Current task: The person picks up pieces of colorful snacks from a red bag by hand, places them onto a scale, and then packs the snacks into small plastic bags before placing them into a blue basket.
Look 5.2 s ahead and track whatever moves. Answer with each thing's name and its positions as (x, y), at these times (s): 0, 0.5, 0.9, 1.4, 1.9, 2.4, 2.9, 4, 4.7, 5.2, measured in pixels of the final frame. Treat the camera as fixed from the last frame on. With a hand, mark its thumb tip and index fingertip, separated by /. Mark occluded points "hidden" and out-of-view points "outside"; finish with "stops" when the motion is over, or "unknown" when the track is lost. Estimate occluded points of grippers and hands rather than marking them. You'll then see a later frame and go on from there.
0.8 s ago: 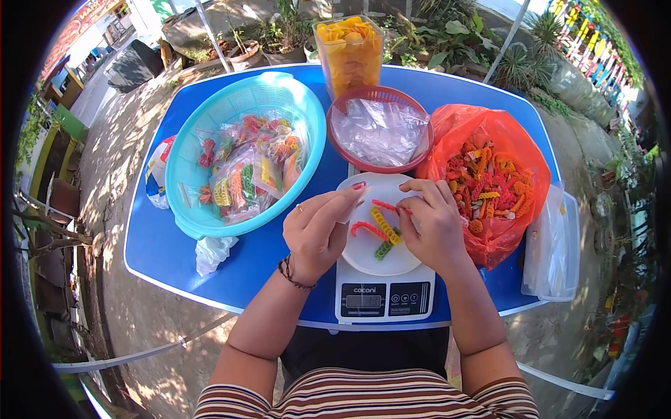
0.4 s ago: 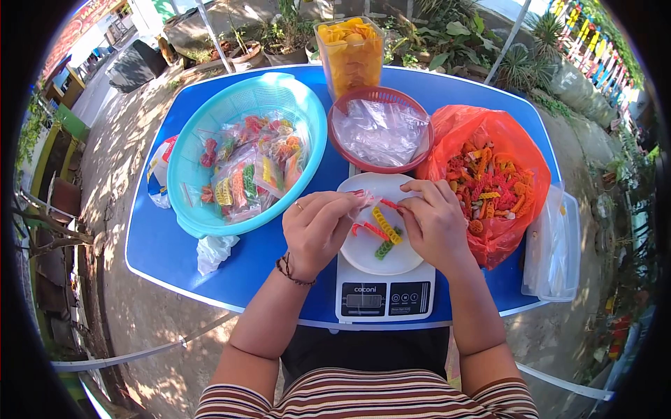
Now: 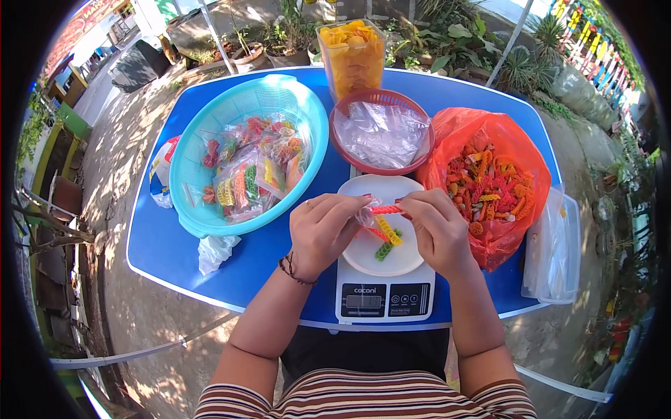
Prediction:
small clear plastic bag: (365, 215) (371, 216) (377, 217) (376, 224) (375, 219) (383, 211) (384, 216) (352, 195) (356, 203) (362, 207)
straight red snack stick: (387, 209) (385, 208) (389, 214) (383, 222) (372, 225) (380, 214) (380, 223) (358, 207) hidden hidden
curved red snack stick: (373, 231) (373, 231) (373, 231) (373, 231) (373, 231) (373, 231) (373, 231) (399, 205) (404, 195) (398, 201)
left hand: (358, 213)/(365, 200) (371, 221)/(372, 199) (376, 222)/(377, 203) (381, 229)/(381, 212) (379, 227)/(377, 211) (371, 219)/(377, 204) (371, 211)/(379, 205) (357, 201)/(354, 180) (371, 208)/(367, 195) (371, 218)/(374, 197)
right hand: (410, 215)/(405, 204) (415, 217)/(408, 206) (408, 217)/(410, 212) (404, 220)/(406, 215) (393, 228)/(395, 219) (406, 215)/(408, 208) (405, 217)/(410, 209) (407, 208)/(406, 199) (421, 208)/(424, 192) (414, 212)/(417, 199)

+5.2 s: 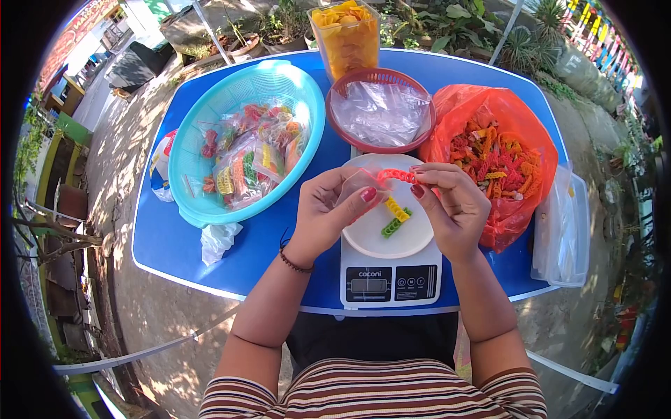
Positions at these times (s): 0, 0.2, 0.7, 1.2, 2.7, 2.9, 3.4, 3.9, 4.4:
small clear plastic bag: (362, 186) (364, 188) (370, 195) (370, 201) (367, 208) (369, 205) (373, 208) (373, 210) (373, 204)
curved red snack stick: (395, 174) (392, 177) (378, 189) (370, 206) hidden (364, 215) (361, 217) (359, 221) (361, 213)
yellow snack stick: (396, 208) (396, 208) (396, 208) hidden (412, 184) (405, 187) (398, 200) (379, 210) (367, 215)
left hand: (371, 197)/(374, 176) (369, 195)/(375, 174) (379, 199)/(384, 182) (366, 193)/(375, 173) (381, 210)/(377, 189) (372, 201)/(377, 185) (370, 191)/(380, 191) (371, 192)/(382, 190) (366, 187)/(375, 186)
right hand: (417, 189)/(419, 175) (412, 194)/(413, 181) (404, 199)/(401, 190) (393, 203)/(393, 186) (426, 187)/(439, 159) (417, 191)/(430, 165) (409, 202)/(417, 175) (398, 210)/(401, 199) (407, 208)/(399, 202)

